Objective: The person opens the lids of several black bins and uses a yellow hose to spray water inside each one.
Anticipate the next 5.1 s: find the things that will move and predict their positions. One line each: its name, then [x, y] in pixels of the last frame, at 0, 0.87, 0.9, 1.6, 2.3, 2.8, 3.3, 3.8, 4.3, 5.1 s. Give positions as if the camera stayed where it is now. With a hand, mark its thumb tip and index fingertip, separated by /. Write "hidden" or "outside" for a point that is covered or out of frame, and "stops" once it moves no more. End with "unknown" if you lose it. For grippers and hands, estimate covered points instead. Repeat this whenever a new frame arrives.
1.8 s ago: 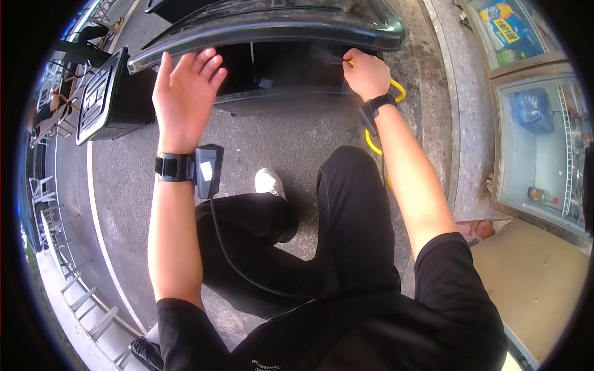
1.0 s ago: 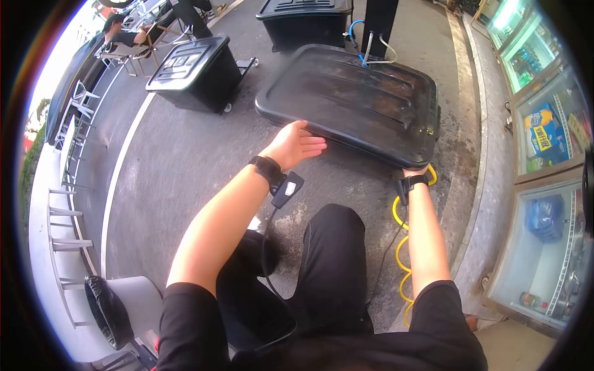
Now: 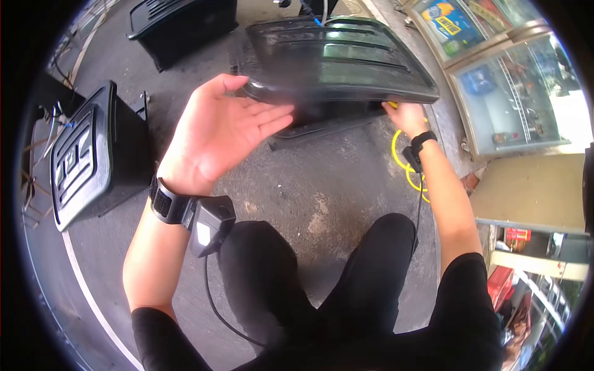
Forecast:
black ribbed bin lid: [334, 60] [342, 42] [343, 41] [364, 28] [372, 25] [351, 33] [333, 53] [325, 57] stops
yellow coiled hose: [405, 167] [407, 165] [405, 165] [340, 171] [345, 166] [350, 175] [339, 177] [319, 179] [325, 175] [333, 175]
left hand: [242, 80]/[275, 102] [223, 20]/[264, 40] [223, 20]/[264, 38] [208, 10]/[265, 19] [208, 8]/[260, 28] [209, 10]/[267, 31] [239, 81]/[273, 82] [257, 115]/[273, 112] [203, 177]/[218, 158] [129, 178]/[124, 180]
right hand: [386, 105]/[387, 98] [317, 118]/[316, 114] [317, 120]/[315, 116] [300, 127]/[300, 121] [306, 118]/[306, 112] [305, 117]/[304, 110] [295, 120]/[298, 116] [286, 124]/[285, 115] [292, 122]/[291, 114] [297, 116]/[296, 107]

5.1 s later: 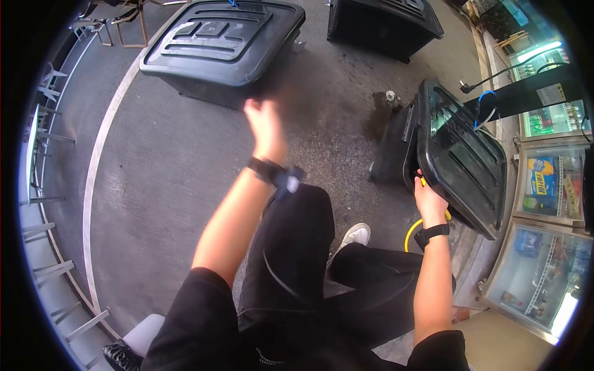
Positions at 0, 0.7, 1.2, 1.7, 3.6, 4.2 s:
black ribbed bin lid: [223, 39] [222, 39] [222, 30] hidden [238, 13] [220, 33]
yellow coiled hose: [408, 237] [411, 234] [409, 234] [409, 237] [334, 180] [315, 174]
left hand: [273, 101]/[260, 95] [223, 75]/[233, 93] [205, 46]/[227, 55] unknown
right hand: [420, 179]/[424, 172] [417, 169]/[427, 164] [422, 169]/[433, 164] [421, 171]/[432, 164] [227, 72]/[224, 72] [239, 55]/[242, 51]

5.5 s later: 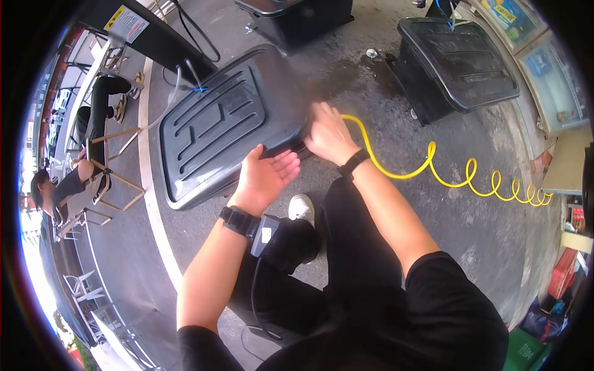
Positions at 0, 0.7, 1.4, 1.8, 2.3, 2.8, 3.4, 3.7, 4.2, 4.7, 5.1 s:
yellow coiled hose: [429, 161] [424, 174] [427, 170] [422, 176] [421, 170] [423, 172] [419, 160] [421, 172] [423, 174] [424, 176] [420, 166]
left hand: [263, 144]/[289, 152] [268, 148]/[292, 157] [261, 148]/[283, 159] [263, 148]/[286, 162] [264, 149]/[286, 163] [264, 148]/[285, 162] [261, 148]/[282, 162] [264, 148]/[286, 162] [264, 148]/[287, 162] [274, 137]/[286, 150] [275, 138]/[286, 150]
right hand: [309, 130]/[310, 120] [323, 131]/[324, 122] [320, 123]/[319, 115] [324, 123]/[319, 110] [322, 128]/[324, 116] [361, 136]/[354, 147] [320, 130]/[322, 124] [333, 129]/[334, 125] [328, 132]/[331, 127] [316, 141]/[320, 135] [318, 137]/[321, 129]

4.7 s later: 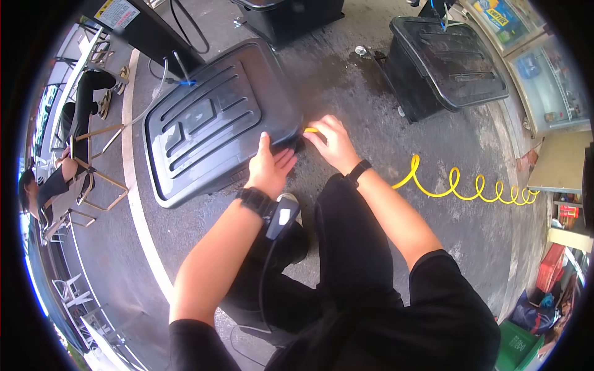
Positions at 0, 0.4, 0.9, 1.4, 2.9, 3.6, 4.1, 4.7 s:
black ribbed bin lid: [451, 59] [451, 59] [451, 59] [451, 59] [462, 27] [457, 18] [455, 21] [459, 30]
black ribbed bin lid: [221, 121] [219, 121] [220, 118] [230, 114] [236, 120] [234, 116] stops
yellow coiled hose: [413, 173] [409, 163] [406, 160] stops
left hand: [263, 132]/[274, 146] [265, 133]/[275, 145] [270, 133]/[280, 140] [280, 129]/[291, 132] [282, 129]/[291, 135] [279, 127]/[285, 131] stops
right hand: [306, 136]/[311, 131] [309, 133]/[312, 124] [297, 121]/[302, 127] [354, 95]/[353, 97] [506, 39]/[485, 50] [513, 26]/[481, 24] [514, 32]/[490, 22] [516, 43]/[489, 36]

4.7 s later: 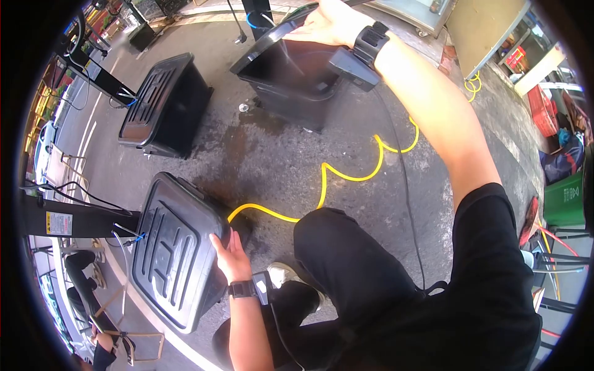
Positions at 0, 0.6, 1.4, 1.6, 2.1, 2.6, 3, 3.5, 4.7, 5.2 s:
black ribbed bin lid: [274, 33] [303, 52] [297, 54] stops
black ribbed bin lid: [176, 250] [175, 251] [171, 252] [171, 253] [168, 265] [168, 274] [170, 278] [167, 273] stops
yellow coiled hose: [326, 167] [326, 167] [326, 167] [326, 167] [324, 174] [323, 176] [321, 200] [367, 170] [329, 198] [327, 199]
left hand: [209, 235]/[218, 230] [209, 235]/[219, 230] [209, 237]/[224, 234] [211, 237]/[224, 233] [211, 235]/[220, 231] [183, 333]/[190, 338] [174, 325]/[171, 331] [169, 312]/[158, 316] stops
right hand: outside/[289, 15] [329, 83]/[335, 82] [280, 133]/[277, 114] [215, 210]/[223, 199] [209, 222]/[222, 222] [208, 221]/[220, 222] [211, 218]/[217, 215] [209, 218]/[220, 207] [208, 218]/[223, 216] [208, 217]/[224, 210]

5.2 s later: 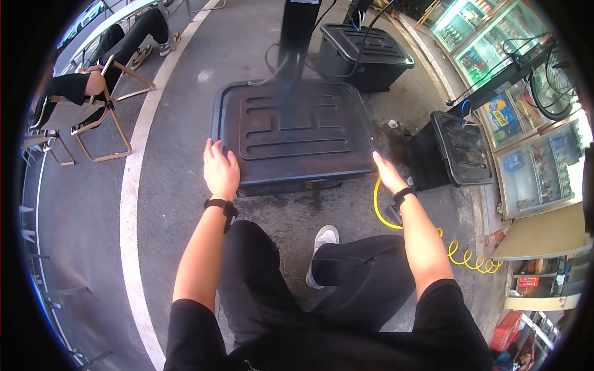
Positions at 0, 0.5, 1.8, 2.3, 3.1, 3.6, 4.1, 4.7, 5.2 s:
yellow coiled hose: [395, 226] [394, 226] [396, 227] [395, 227] [395, 227] [396, 228] [396, 229] [393, 227] [422, 216]

